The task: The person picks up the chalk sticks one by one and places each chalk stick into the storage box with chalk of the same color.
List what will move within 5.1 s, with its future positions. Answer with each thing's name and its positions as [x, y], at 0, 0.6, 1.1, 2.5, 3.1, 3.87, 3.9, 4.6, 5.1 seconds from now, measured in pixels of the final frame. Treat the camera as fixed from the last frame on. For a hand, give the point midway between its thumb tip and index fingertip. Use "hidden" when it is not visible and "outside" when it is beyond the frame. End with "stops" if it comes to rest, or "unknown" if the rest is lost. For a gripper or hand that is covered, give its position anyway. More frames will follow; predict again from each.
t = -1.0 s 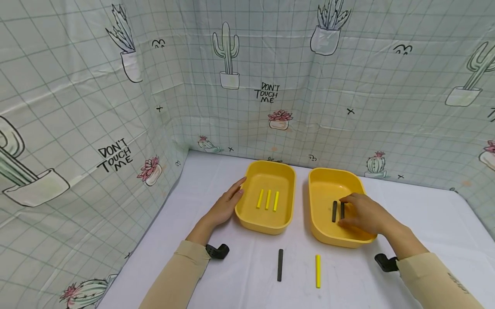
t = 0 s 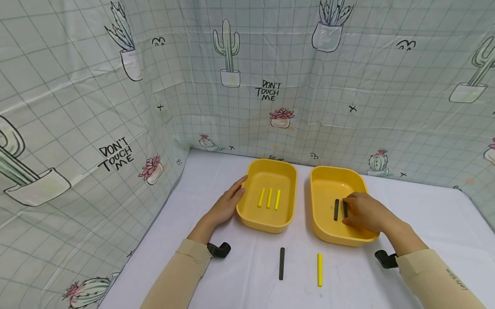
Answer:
right hand: [343, 211] [342, 211] [342, 210] [330, 211] [313, 222] [291, 243] [290, 245] [278, 262] [276, 265]

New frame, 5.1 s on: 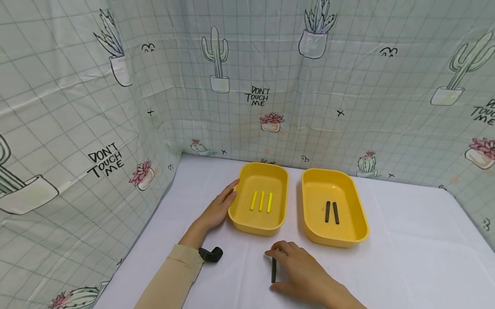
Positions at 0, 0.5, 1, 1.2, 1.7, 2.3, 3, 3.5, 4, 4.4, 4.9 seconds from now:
black chalk stick: [274, 270] [273, 270] [275, 265] [278, 262] [287, 249] [307, 223] [318, 207] stops
right hand: [269, 268] [269, 267] [271, 263] [273, 259] [283, 246] [303, 221] [314, 207] stops

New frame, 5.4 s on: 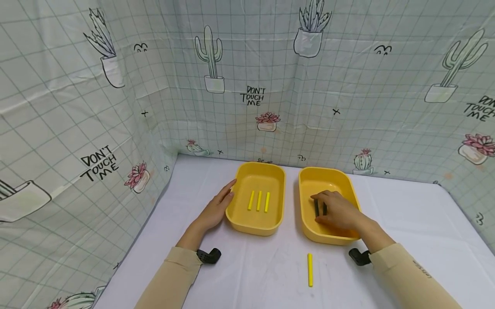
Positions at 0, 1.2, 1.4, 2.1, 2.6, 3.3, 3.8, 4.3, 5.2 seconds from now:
yellow chalk stick: [310, 270] [310, 270] [310, 270] [310, 270] [310, 270] [310, 270] [309, 269] [303, 265] [284, 240]
right hand: [313, 207] [314, 212] [314, 218] [313, 235] [308, 249] [306, 265] [305, 269] [301, 263] [283, 238]

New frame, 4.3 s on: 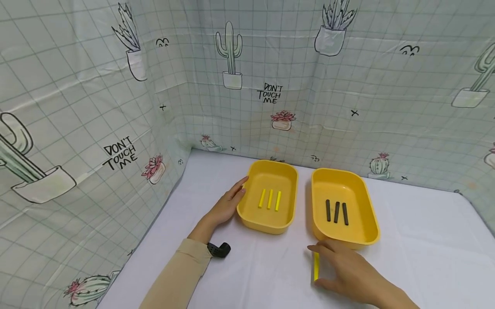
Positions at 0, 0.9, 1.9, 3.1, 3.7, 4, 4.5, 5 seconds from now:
yellow chalk stick: [316, 266] [299, 239] [281, 210] [263, 200] [257, 197] stops
right hand: [311, 263] [295, 237] [280, 209] [263, 197] [257, 196] stops

